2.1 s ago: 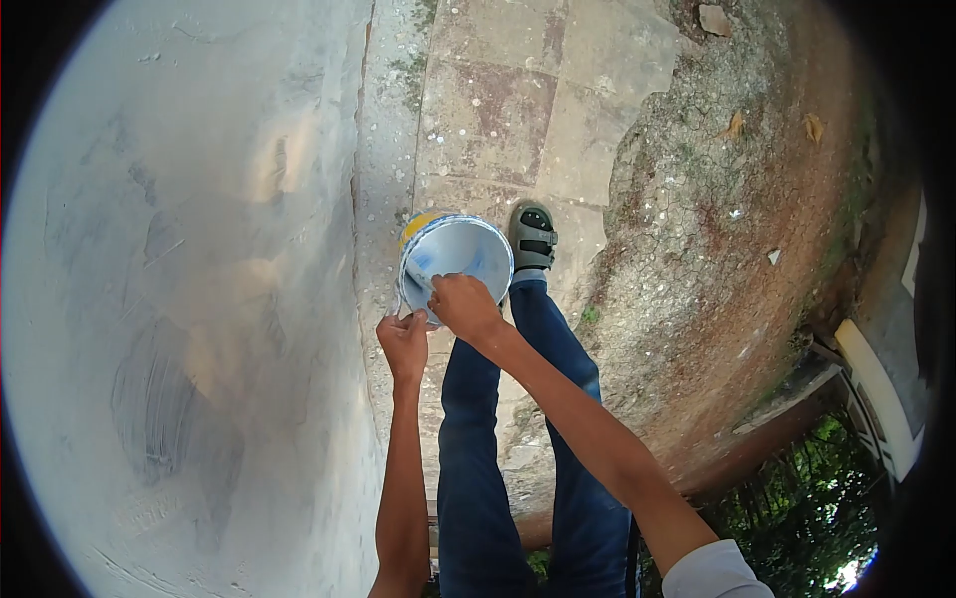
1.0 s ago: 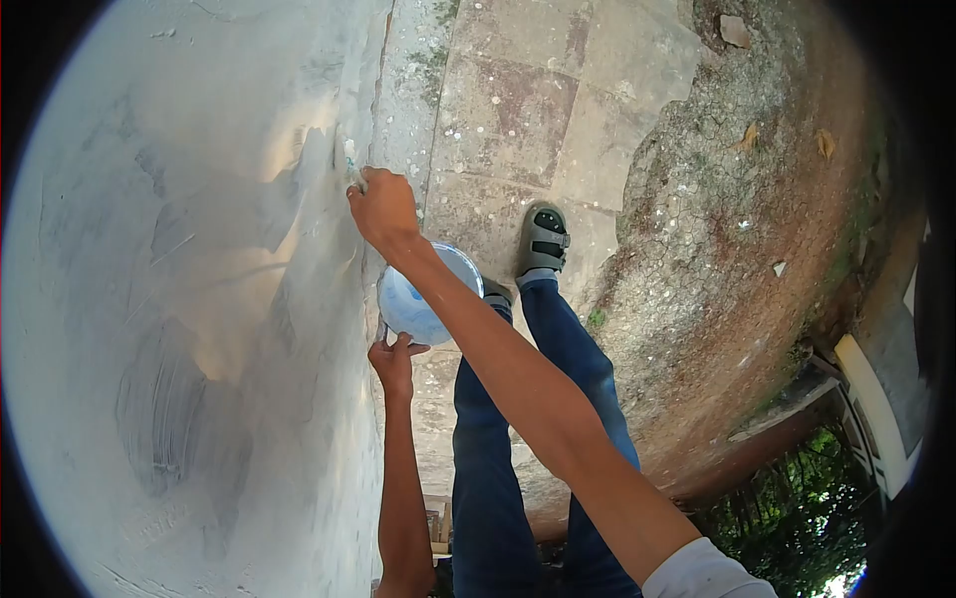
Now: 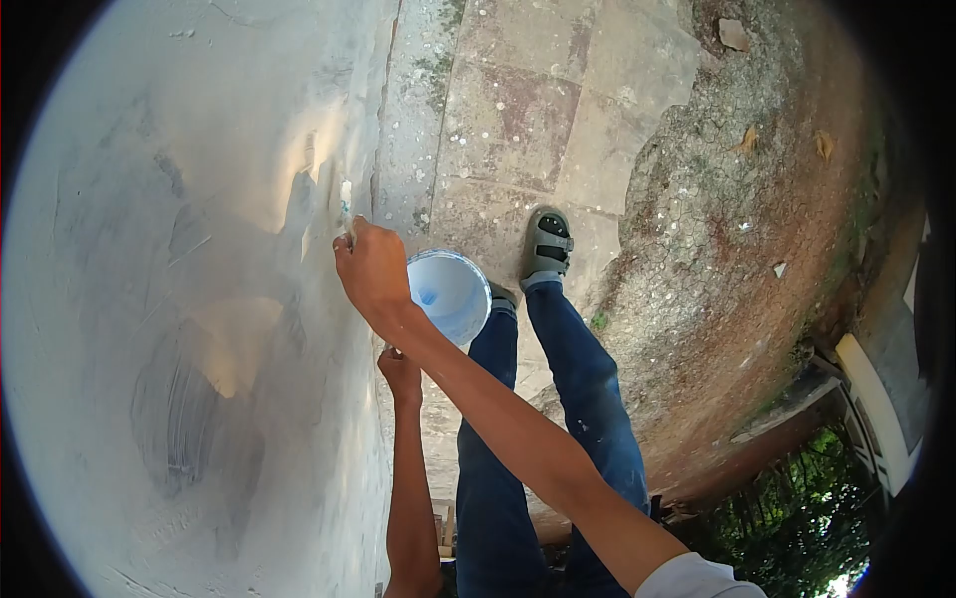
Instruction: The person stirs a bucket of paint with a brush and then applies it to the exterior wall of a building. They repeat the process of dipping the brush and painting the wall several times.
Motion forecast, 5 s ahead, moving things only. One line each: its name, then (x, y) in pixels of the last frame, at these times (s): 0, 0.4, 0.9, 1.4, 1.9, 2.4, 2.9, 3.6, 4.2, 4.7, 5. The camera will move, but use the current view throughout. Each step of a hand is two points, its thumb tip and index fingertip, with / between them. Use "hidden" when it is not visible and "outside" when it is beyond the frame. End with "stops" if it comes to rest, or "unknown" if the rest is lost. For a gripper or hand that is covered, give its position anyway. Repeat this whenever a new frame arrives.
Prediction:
small paint bucket with yellow label: (441, 298) (437, 310) (493, 399) outside (604, 585) (508, 362) (446, 242) (447, 242) (456, 243) (456, 240) (451, 253)
wide paint-covered brush: (347, 214) (425, 273) (576, 495) outside outside (574, 468) (456, 83) (363, 92) (354, 98) (348, 85) (324, 84)
left hand: (418, 336)/(411, 333) (416, 350)/(414, 344) (445, 466)/(436, 442) outside outside (410, 447)/(411, 437) (411, 298)/(408, 294) (418, 290)/(413, 280) (420, 294)/(415, 294) (416, 289)/(408, 287) (412, 302)/(404, 296)
right hand: (342, 244)/(352, 241) (455, 322)/(461, 292) (602, 529)/(621, 507) outside outside (665, 517)/(644, 469) (493, 112)/(492, 117) (376, 122)/(389, 137) (360, 129)/(375, 144) (357, 118)/(374, 132) (317, 115)/(332, 127)

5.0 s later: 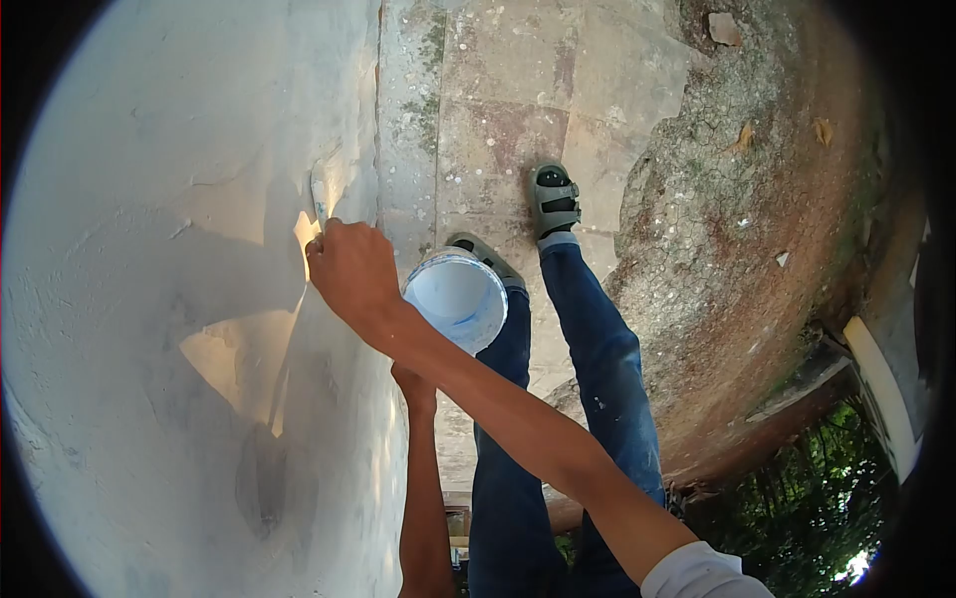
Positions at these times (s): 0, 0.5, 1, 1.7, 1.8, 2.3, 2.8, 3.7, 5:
small paint bucket with yellow label: (454, 302) (451, 297) (450, 282) (466, 268) (466, 264) (457, 258) (460, 292) (450, 295) (458, 304)
wide paint-covered brush: (320, 209) (305, 241) (489, 288) (441, 283) (443, 278) (475, 262) (335, 222) (320, 281) (297, 262)
left hand: (424, 350)/(417, 342) (426, 338)/(421, 341) (425, 327)/(420, 328) (434, 319)/(434, 320) (434, 315)/(436, 320) (428, 311)/(425, 302) (432, 338)/(423, 330) (417, 344)/(414, 340) (427, 350)/(425, 356)
right hand: (320, 243)/(335, 248) (319, 281)/(336, 283) (506, 310)/(527, 305) (451, 305)/(465, 303) (457, 300)/(470, 298) (528, 269)/(523, 265) (355, 263)/(367, 254) (333, 341)/(351, 329) (305, 327)/(322, 307)

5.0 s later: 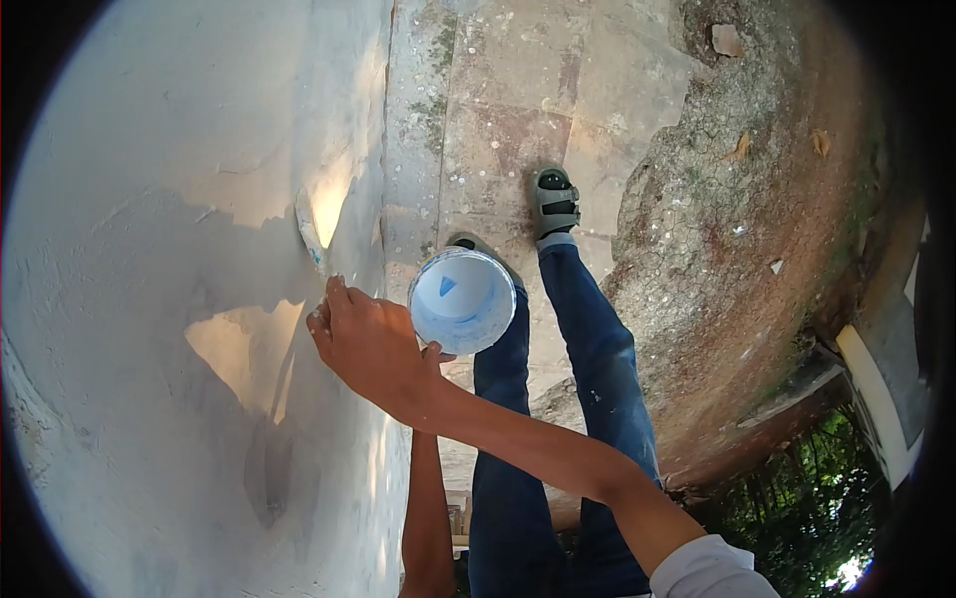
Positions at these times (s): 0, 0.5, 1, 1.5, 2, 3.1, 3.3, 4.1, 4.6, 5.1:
small paint bucket with yellow label: (462, 300) (461, 299) (467, 303) (496, 394) outside hidden hidden hidden hidden hidden
wide paint-covered brush: (315, 253) (300, 316) (294, 349) (646, 574) hidden hidden hidden hidden hidden hidden
left hand: (430, 344)/(428, 350) (433, 345)/(429, 345) (435, 357)/(431, 354) (441, 451)/(434, 440) outside unknown
right hand: (321, 316)/(338, 297) (327, 395)/(336, 354) (335, 417)/(339, 370) (682, 592)/(689, 559) unknown

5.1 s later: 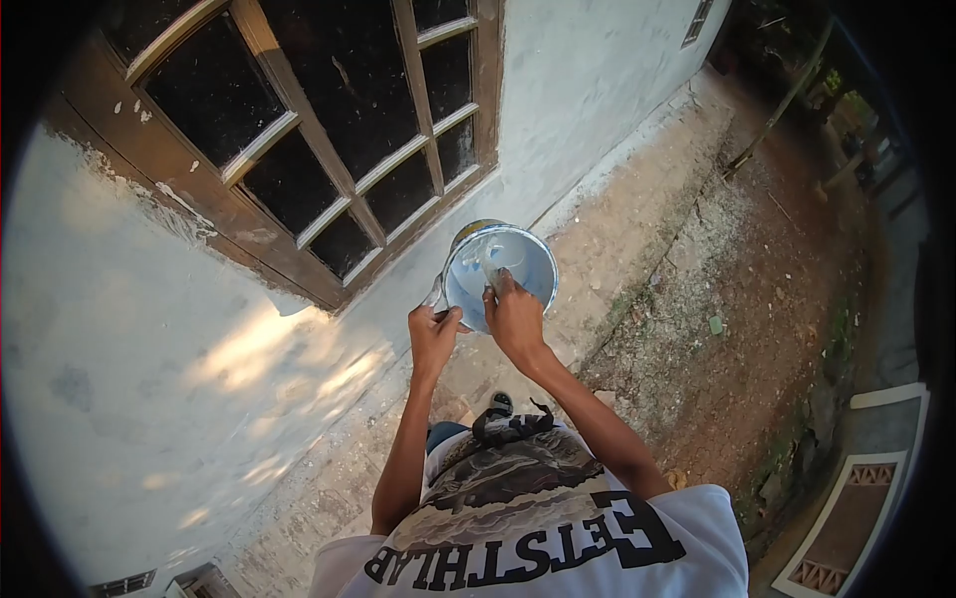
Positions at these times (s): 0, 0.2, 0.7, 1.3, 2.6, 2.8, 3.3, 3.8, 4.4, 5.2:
small paint bucket with yellow label: (499, 277) (496, 279) (492, 292) (484, 298) (465, 307) (460, 308) (454, 316) (455, 316) (460, 319) (470, 319)
wide paint-covered brush: (491, 275) (483, 285) (495, 275) (480, 309) (487, 286) (489, 288) (486, 325) (488, 324) (483, 331) (478, 326)
left hand: (457, 307)/(450, 314) (454, 312)/(453, 309) (456, 322)/(449, 313) (453, 330)/(447, 339) (441, 338)/(437, 326) (439, 340)/(434, 325) (433, 349)/(431, 341) (434, 349)/(429, 338) (439, 351)/(435, 343) (443, 353)/(439, 364)
right hand: (492, 289)/(508, 271) (485, 306)/(494, 284) (492, 299)/(501, 285) (491, 316)/(508, 324) (527, 312)/(518, 319) (529, 317)/(519, 322) (520, 348)/(514, 352) (522, 349)/(515, 352) (514, 339)/(516, 360) (509, 329)/(514, 333)

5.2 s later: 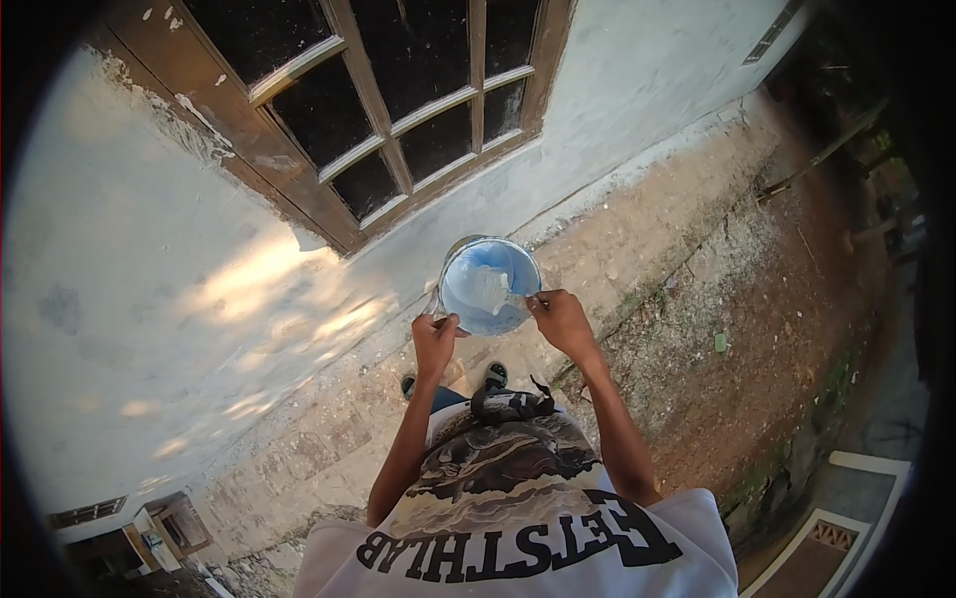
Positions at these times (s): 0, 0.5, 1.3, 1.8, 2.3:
small paint bucket with yellow label: (490, 286) (492, 289) (480, 285) (475, 296) (478, 322)
wide paint-covered brush: (499, 295) (503, 298) (501, 292) (501, 307) (494, 327)
left hand: (456, 316)/(449, 326) (458, 318)/(453, 324) (447, 315)/(447, 317) (446, 323)/(447, 325) (452, 342)/(451, 346)
right hand: (530, 304)/(534, 309) (537, 309)/(536, 313) (541, 309)/(537, 306) (539, 314)/(536, 336) (532, 334)/(531, 354)

